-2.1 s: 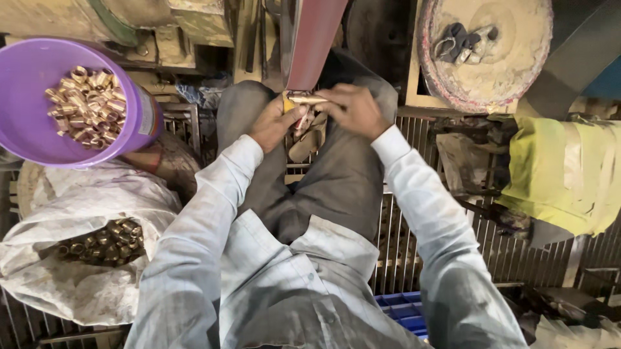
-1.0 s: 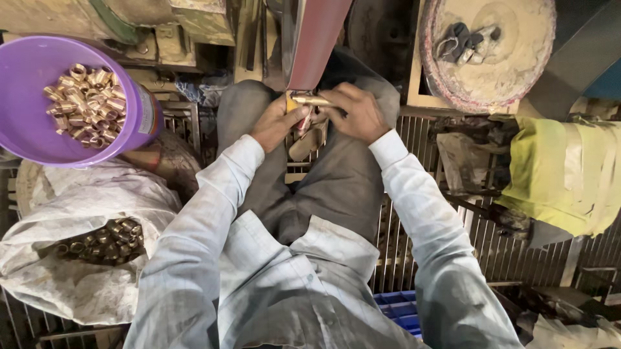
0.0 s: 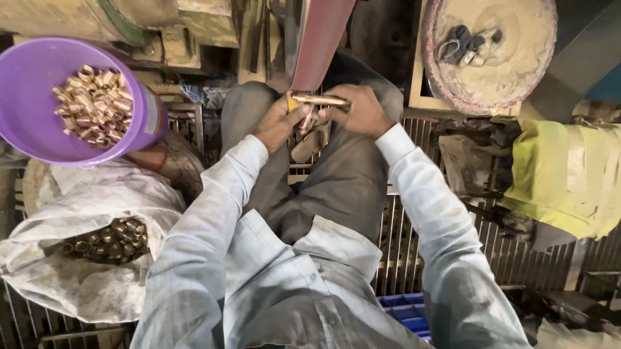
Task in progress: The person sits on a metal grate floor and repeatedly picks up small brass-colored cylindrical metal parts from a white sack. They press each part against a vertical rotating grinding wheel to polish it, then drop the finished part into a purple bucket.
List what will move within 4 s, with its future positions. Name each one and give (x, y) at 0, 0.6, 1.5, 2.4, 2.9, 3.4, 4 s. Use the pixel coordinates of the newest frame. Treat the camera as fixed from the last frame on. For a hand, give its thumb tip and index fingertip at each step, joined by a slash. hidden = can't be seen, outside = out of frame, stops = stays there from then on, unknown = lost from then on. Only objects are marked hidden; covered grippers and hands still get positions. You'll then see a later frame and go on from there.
brass holding rod: (328, 101) (315, 99) (281, 208) (273, 205) (287, 208) (273, 215) (274, 224)
yellow and red cloth pad: (301, 111) (299, 113) (260, 203) hidden hidden hidden hidden
small brass fitting: (304, 98) (300, 99) (263, 200) (57, 103) hidden hidden hidden
left hand: (307, 107)/(313, 100) (307, 106)/(311, 102) (255, 207)/(276, 185) (55, 105)/(51, 101) (59, 242)/(84, 236) (155, 217)/(148, 215) (148, 219)/(141, 218)
right hand: (323, 112)/(326, 98) (321, 100)/(320, 93) (298, 205)/(295, 228) (283, 215)/(290, 212) (295, 221)/(288, 219) (283, 227)/(282, 219) (288, 235)/(279, 237)

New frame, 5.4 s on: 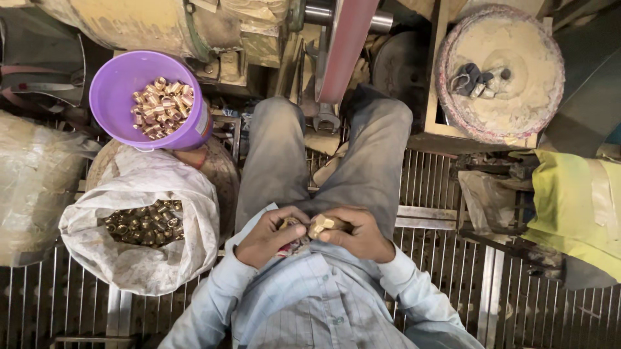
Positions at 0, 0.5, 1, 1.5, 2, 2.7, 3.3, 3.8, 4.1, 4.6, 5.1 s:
brass holding rod: (326, 224) (323, 209) (320, 207) (316, 203) (312, 209) (319, 223) (310, 212) (335, 207) (345, 203) (345, 164) (341, 122)
yellow and red cloth pad: (291, 238) (292, 224) (293, 215) (287, 209) (297, 195) (310, 207) (306, 201) (291, 194) (304, 194) (317, 168) (321, 131)
small brass fitting: (300, 228) (304, 214) (301, 201) (300, 197) (300, 203) hidden hidden (311, 195) (321, 195) (324, 161) (325, 121)
left hand: (303, 231)/(309, 226) (302, 221)/(308, 208) (301, 210)/(301, 197) (295, 205)/(296, 188) (300, 193)/(302, 193) (306, 203)/(307, 206) (300, 189)/(300, 198) (276, 178)/(292, 182) (306, 200)/(310, 179) (321, 169)/(324, 153) (325, 127)/(333, 128)
right hand: (322, 237)/(319, 219) (321, 220)/(322, 200) (322, 216)/(325, 196) (316, 213)/(322, 193) (311, 219)/(315, 203) (318, 221)/(315, 233) (309, 213)/(312, 220) (327, 214)/(327, 199) (338, 213)/(339, 196) (344, 170)/(345, 156) (346, 128)/(347, 118)

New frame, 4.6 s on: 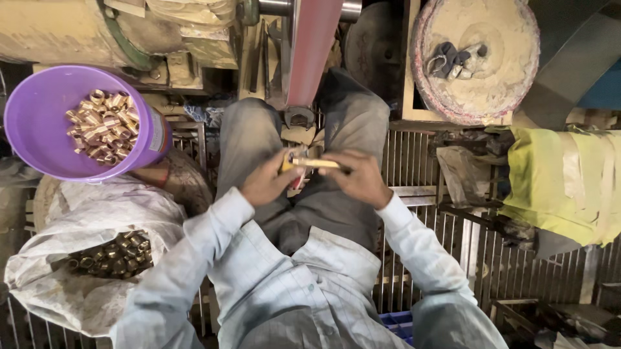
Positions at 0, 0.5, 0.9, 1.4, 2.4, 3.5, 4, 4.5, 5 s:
brass holding rod: (323, 164) (315, 116) (313, 111) (313, 113) (325, 150) (317, 111) (321, 136) (312, 112) (311, 112)
yellow and red cloth pad: (294, 169) (294, 126) (293, 122) (295, 123) (291, 150) (297, 122) (297, 139) (297, 124) (293, 124)
small brass fitting: (301, 162) (298, 115) (295, 110) (297, 112) (301, 147) (301, 110) (302, 135) (297, 111) (296, 111)
left hand: (298, 171)/(300, 151) (299, 121)/(307, 121) (299, 115)/(304, 117) (298, 115)/(304, 118) (301, 155)/(302, 137) (305, 114)/(309, 114) (306, 147)/(306, 124) (305, 118)/(310, 118) (303, 117)/(309, 115)
right hand: (323, 171)/(323, 155) (321, 121)/(321, 110) (315, 116)/(316, 104) (316, 116)/(317, 107) (323, 159)/(324, 143) (322, 109)/(322, 108) (329, 145)/(328, 129) (323, 117)/(320, 104) (321, 116)/(317, 103)

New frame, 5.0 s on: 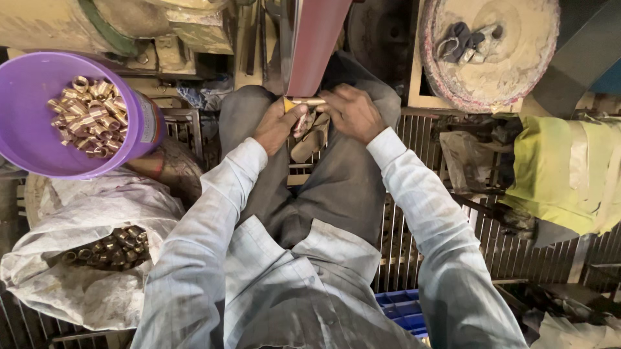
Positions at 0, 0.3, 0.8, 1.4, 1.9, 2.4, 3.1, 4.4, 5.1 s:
brass holding rod: (314, 101) (314, 101) (311, 102) (319, 112) (311, 102) (313, 100) (310, 99) (316, 104) (301, 131)
yellow and red cloth pad: (295, 113) (295, 114) (295, 114) (297, 115) (295, 114) (295, 113) (294, 112) (298, 116) (283, 138)
small brass fitting: (298, 100) (298, 101) (298, 101) (300, 109) (295, 101) (296, 99) (296, 99) (300, 103) (285, 128)
left hand: (305, 107)/(312, 104) (305, 107)/(308, 105) (304, 108)/(308, 105) (307, 119)/(311, 104) (304, 108)/(310, 106) (304, 105)/(309, 102) (303, 106)/(308, 102) (306, 109)/(313, 104) (294, 136)/(299, 128)
right hand: (325, 106)/(322, 92) (322, 104)/(319, 95) (317, 99)/(320, 109) (327, 120)/(325, 105) (319, 111)/(319, 96) (318, 106)/(318, 94) (316, 96)/(318, 107) (324, 111)/(323, 97) (316, 128)/(320, 148)

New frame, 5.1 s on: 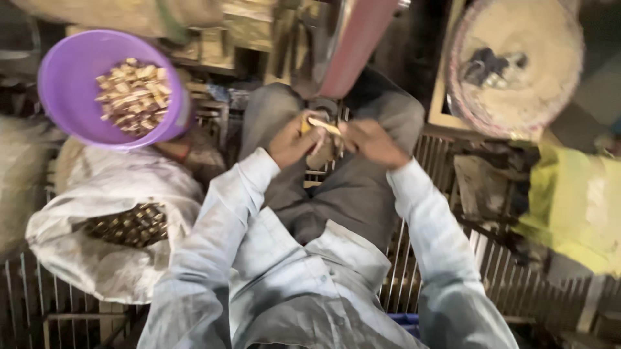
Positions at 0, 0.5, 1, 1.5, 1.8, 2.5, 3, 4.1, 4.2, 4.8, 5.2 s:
brass holding rod: (328, 127) (266, 185) (280, 180) (281, 193) (283, 195) (279, 200) (274, 213) (321, 212) (322, 206) stops
yellow and red cloth pad: (310, 131) (251, 182) hidden hidden hidden hidden hidden (286, 213) (287, 206) (311, 202) (316, 192)
small brass fitting: (313, 121) (254, 178) (100, 84) hidden hidden hidden hidden hidden hidden hidden hidden
small brass fitting: hidden hidden hidden hidden hidden hidden (189, 215) (303, 206) (305, 199) (310, 203) (316, 200)
left hand: (321, 129)/(326, 123) (259, 167)/(267, 174) (101, 88)/(106, 94) (34, 104)/(63, 115) (114, 208)/(134, 217) (158, 202)/(147, 205) (180, 227)/(185, 210) (300, 209)/(304, 198) (292, 196)/(302, 189) (304, 183)/(309, 197) (307, 178)/(308, 193)
right hand: (343, 124)/(343, 145) (270, 196)/(276, 199) (284, 190)/(294, 193) (288, 204)/(292, 203) (288, 206)/(287, 207) (285, 210)/(286, 206) (277, 226)/(278, 210) (318, 224)/(323, 205) (320, 219)/(326, 201) (320, 217)/(325, 202) (318, 214)/(318, 198)

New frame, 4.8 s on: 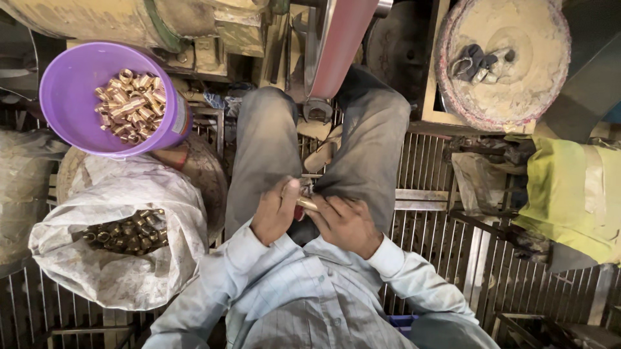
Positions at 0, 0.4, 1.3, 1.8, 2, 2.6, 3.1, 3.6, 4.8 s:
brass holding rod: (309, 204) (309, 202) (334, 194) (338, 159) (337, 130) (340, 108) (334, 108) (334, 108) (332, 115)
yellow and red cloth pad: (300, 199) (306, 190) (304, 188) (311, 164) (313, 136) (319, 117) (316, 120) stops
small brass fitting: (298, 200) (303, 196) (315, 190) (318, 156) (318, 128) (323, 106) (318, 106) (318, 107) (318, 113)
left hand: (291, 181)/(298, 195) (295, 177)/(299, 192) (304, 192)/(310, 174) (315, 167)/(320, 152) (319, 137)/(326, 123) (326, 112)/(332, 115) (323, 111)/(329, 112) (324, 110)/(329, 113) (324, 121)/(327, 119)
right hand: (308, 214)/(312, 198) (306, 210)/(306, 196) (332, 205)/(340, 188) (338, 166)/(342, 151) (341, 136)/(343, 124) (341, 113)/(344, 102) (336, 114)/(338, 103) (337, 112)/(337, 104) (341, 114)/(343, 126)

